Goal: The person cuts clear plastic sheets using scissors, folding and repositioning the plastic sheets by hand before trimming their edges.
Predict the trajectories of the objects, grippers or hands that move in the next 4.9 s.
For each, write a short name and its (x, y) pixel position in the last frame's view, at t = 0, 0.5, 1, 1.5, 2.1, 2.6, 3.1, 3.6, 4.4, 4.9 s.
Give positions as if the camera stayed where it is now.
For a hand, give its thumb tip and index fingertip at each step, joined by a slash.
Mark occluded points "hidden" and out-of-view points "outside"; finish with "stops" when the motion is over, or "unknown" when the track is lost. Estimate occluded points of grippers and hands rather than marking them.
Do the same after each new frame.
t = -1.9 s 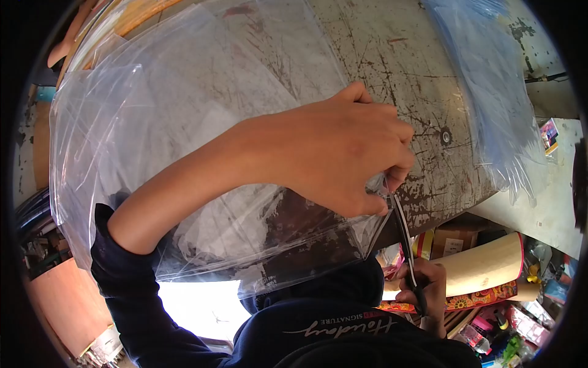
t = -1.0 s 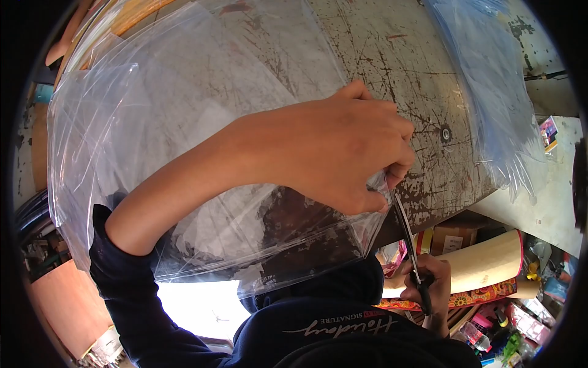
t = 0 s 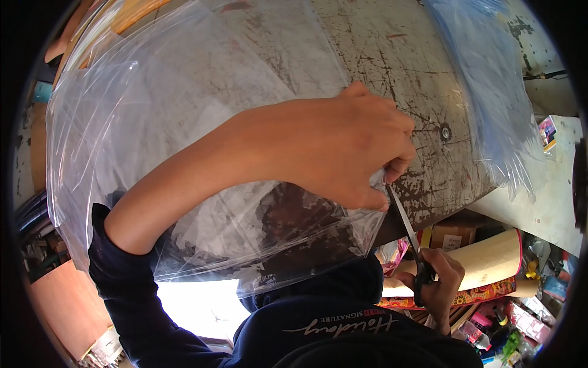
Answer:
black-handled scissors: (414, 245) (417, 250) (411, 241) (405, 241) (434, 222) (441, 109) (444, 112) (444, 112) (454, 142) (417, 262)
clear plastic sheet: (254, 153) (254, 151) (251, 152) (250, 153) (250, 153) (230, 126) (227, 124) (247, 138) stops
left hand: (377, 197)/(374, 174) (378, 174)/(377, 165) (392, 169)/(382, 158) (393, 170)/(380, 154) (388, 167)/(379, 156) (383, 176)/(390, 171) (386, 165)/(384, 153) unknown
right hand: (391, 279)/(419, 257) (395, 282)/(417, 263) (388, 278)/(414, 255) (381, 278)/(409, 257) (409, 257)/(436, 230) (441, 159)/(458, 137) (381, 197)/(397, 195) (385, 223)/(398, 222) (451, 179)/(465, 152) (399, 303)/(422, 265)

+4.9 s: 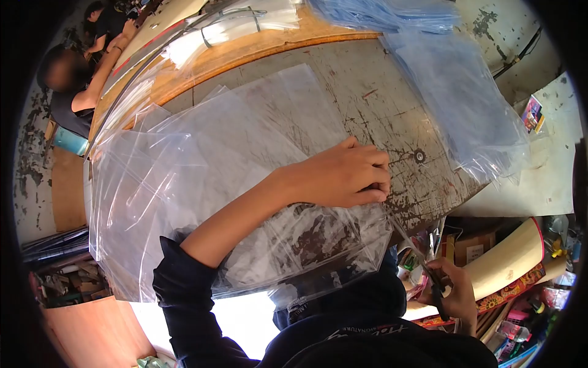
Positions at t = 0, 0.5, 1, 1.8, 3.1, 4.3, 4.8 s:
black-handled scissors: (422, 261) (418, 256) (410, 259) (408, 256) (408, 168) stops
clear plastic sheet: (280, 186) (283, 188) (284, 188) (286, 188) (274, 179) (340, 157) (463, 106)
left hand: (381, 201)/(373, 197) (382, 200)/(374, 195) (380, 199)/(374, 195) (381, 199)/(374, 195) (379, 179)/(379, 172) (90, 12)/(93, 12) unknown
right hand: (416, 301)/(429, 266) (409, 294)/(426, 266) (398, 293)/(414, 268) (400, 296)/(408, 275) (372, 214)/(388, 206) (493, 143)/(482, 142) (543, 133)/(545, 129)

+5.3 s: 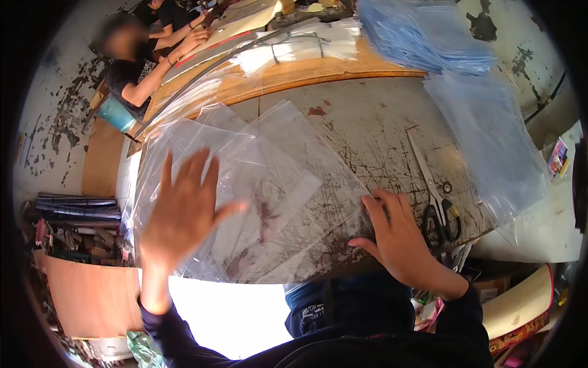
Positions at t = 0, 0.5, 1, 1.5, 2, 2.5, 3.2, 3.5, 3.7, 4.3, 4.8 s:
clear plastic sheet: (299, 198) (310, 184) (347, 167) (375, 168) (375, 168) (375, 168) hidden hidden hidden hidden hidden
clear plastic sheet: (202, 198) (202, 190) (197, 195) (218, 210) (254, 198) (257, 175) (314, 163) (313, 161) (312, 161) (308, 165) (167, 186)
pile of clear plastic sheets: (253, 184) (262, 187) (265, 183) (288, 182) (317, 173) (319, 165) (326, 190) stops
left hand: (240, 207)/(209, 160) (257, 268)/(259, 231) (243, 244)/(241, 209) (310, 266)/(326, 243) (301, 279)/(278, 243) (293, 272)/(301, 259) (332, 207)/(332, 200) (336, 203)/(331, 197) (325, 202)/(318, 194) (281, 195)/(280, 194) (108, 126)/(96, 123)
right hand: (355, 246)/(365, 203) (389, 208)/(391, 191) (477, 148)/(475, 130) (381, 198)/(393, 152) (428, 194)/(452, 165) (373, 212)/(376, 180) (384, 228)/(386, 215) (383, 214)/(384, 206) (383, 212)/(384, 207) (385, 207)/(385, 204) (251, 254)/(249, 251)

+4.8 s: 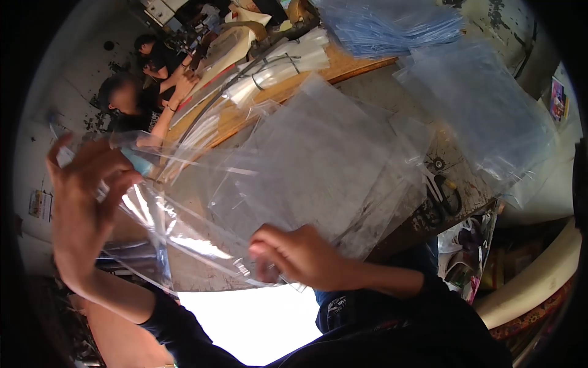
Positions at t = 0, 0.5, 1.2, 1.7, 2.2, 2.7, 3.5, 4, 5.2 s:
black-handled scissors: (425, 175) (425, 175) (425, 175) (428, 178) (460, 211) (432, 270) (420, 266) (420, 265) (414, 270)
clear plastic sheet: (184, 212) (301, 207) (294, 186) (294, 183) (292, 190) (293, 191) (303, 202) (303, 207) (304, 208)
left hand: (132, 176)/(123, 175) (354, 162)/(357, 136) (374, 243)/(341, 235) (375, 243)/(346, 236) (372, 239)/(343, 229) (345, 227)/(353, 215) (379, 217)/(372, 213) (382, 208)/(371, 209) (375, 203)/(370, 208)
right hand: (254, 253)/(254, 252) (364, 214)/(370, 215) (390, 218)/(389, 221) (440, 188)/(445, 169) (456, 243)/(467, 203) (414, 303)/(426, 284) (411, 307)/(419, 290) (412, 307)/(422, 294) (401, 310)/(411, 300)

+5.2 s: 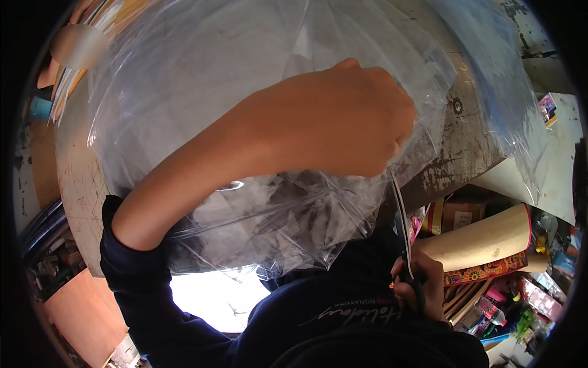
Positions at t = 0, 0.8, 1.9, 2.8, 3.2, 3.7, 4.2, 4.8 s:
black-handled scissors: (405, 239) (406, 231) (406, 232) (403, 226) (455, 170) (425, 75) stops
clear plastic sheet: (239, 133) (238, 131) (234, 128) (232, 123) (215, 118) (197, 110) (198, 100) (205, 128)
left hand: (373, 138)/(361, 143) (381, 131)/(380, 128) (385, 132)/(380, 129) (378, 115)/(385, 125) (374, 142)/(383, 128) (317, 229)/(350, 192) (319, 239)/(353, 204) (285, 306)/(318, 304)
right hand: (387, 289)/(394, 271) (387, 285)/(396, 267) (383, 285)/(393, 266) (380, 276)/(395, 260) (441, 219)/(466, 186) (427, 145)/(424, 117) (387, 187)/(380, 170) (420, 120)/(422, 103)

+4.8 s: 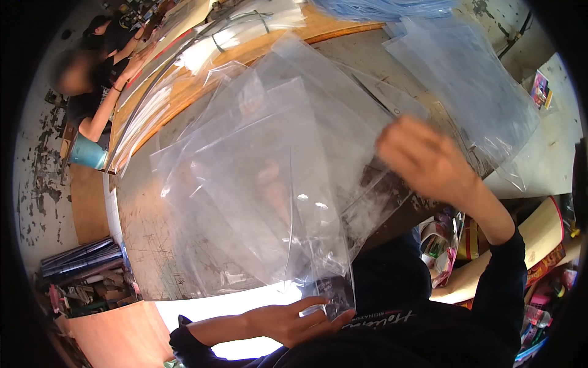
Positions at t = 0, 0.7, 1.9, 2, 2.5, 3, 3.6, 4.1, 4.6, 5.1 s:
clear plastic sheet: (257, 189) (267, 219) (260, 223) (262, 222) (302, 221) (304, 224) (297, 201) (341, 188) stops
pile of clear plastic sheets: (299, 147) (299, 147) (299, 147) (299, 147) (299, 147) (299, 147) (299, 147) (299, 147) (250, 188) (255, 195)
left hand: (320, 317)/(345, 312) (324, 329)/(348, 323) (330, 306)/(343, 253) (325, 261)/(338, 195) (327, 185)/(346, 139) unknown
right hand: (391, 161)/(387, 150) (358, 286)/(361, 271) (345, 160)/(335, 169) (368, 150)/(351, 159) (396, 107)/(403, 82) (405, 249)/(405, 243) (442, 207)/(428, 213) (350, 271)/(354, 237) (323, 269)/(326, 252) (325, 252)/(325, 245)

